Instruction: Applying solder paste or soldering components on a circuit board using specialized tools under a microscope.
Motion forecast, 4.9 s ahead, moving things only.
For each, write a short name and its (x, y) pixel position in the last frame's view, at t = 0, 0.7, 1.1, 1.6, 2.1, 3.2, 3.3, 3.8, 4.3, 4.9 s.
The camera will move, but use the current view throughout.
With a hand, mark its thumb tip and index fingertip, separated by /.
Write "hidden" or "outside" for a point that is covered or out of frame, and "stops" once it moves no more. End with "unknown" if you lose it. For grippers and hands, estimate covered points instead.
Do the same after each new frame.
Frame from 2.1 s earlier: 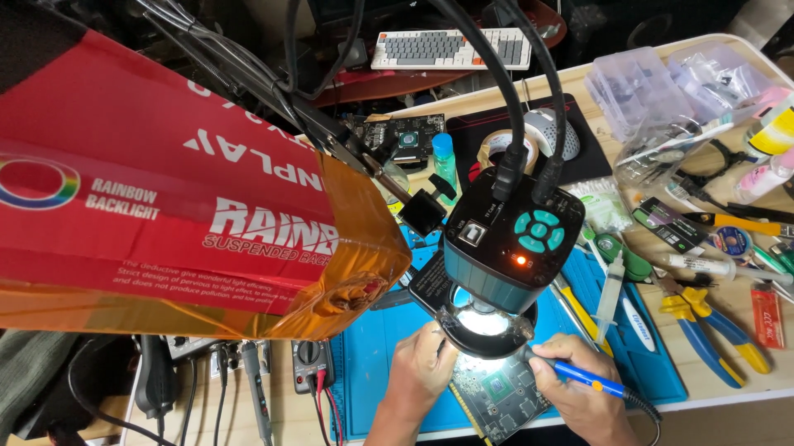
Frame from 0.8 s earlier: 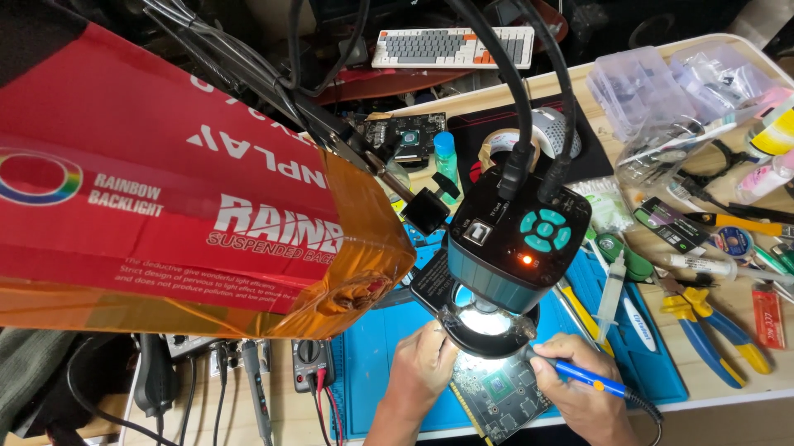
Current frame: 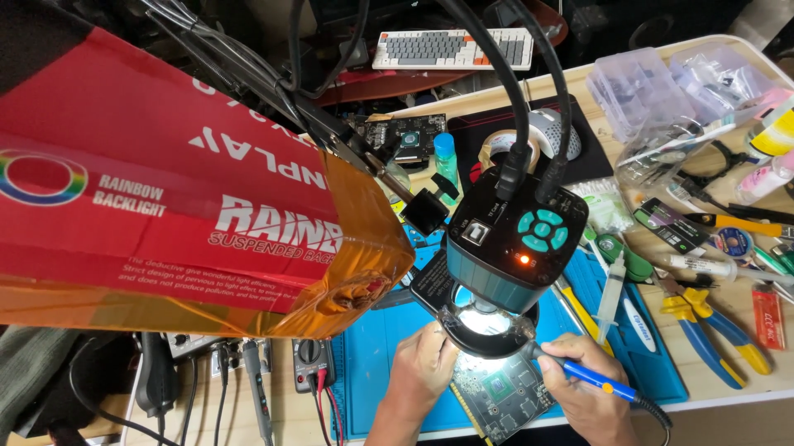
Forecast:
left hand: (448, 335)/(441, 352) (447, 336)/(441, 353) (448, 338)/(448, 343) (448, 338)/(451, 330) (450, 337)/(449, 332) (447, 338)/(445, 337) (448, 337)/(446, 338) stops

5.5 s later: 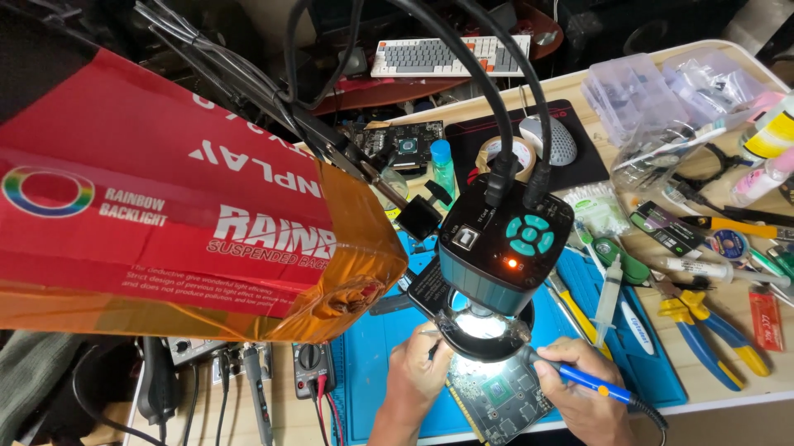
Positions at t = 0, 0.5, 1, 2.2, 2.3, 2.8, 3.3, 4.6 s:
blue soldering iron: (583, 379) (589, 376) (571, 398) (547, 427) (546, 420) (529, 364) stops
metal tweezers: (435, 346) (424, 342) (407, 380) (391, 388) (391, 388) (389, 384) (390, 381) hidden
left hand: (444, 341)/(443, 344) (447, 349)/(440, 334) (426, 391)/(423, 380) (409, 395)/(406, 387) (407, 397)/(405, 387) (407, 389)/(406, 381) (406, 382)/(406, 376) outside/(477, 434)
right hand: (540, 363)/(541, 356) (546, 360)/(546, 349) (529, 384)/(531, 366) (501, 396)/(491, 372) (499, 383)/(491, 365) (497, 338)/(483, 314) (501, 337)/(489, 317) (519, 347)/(509, 338)

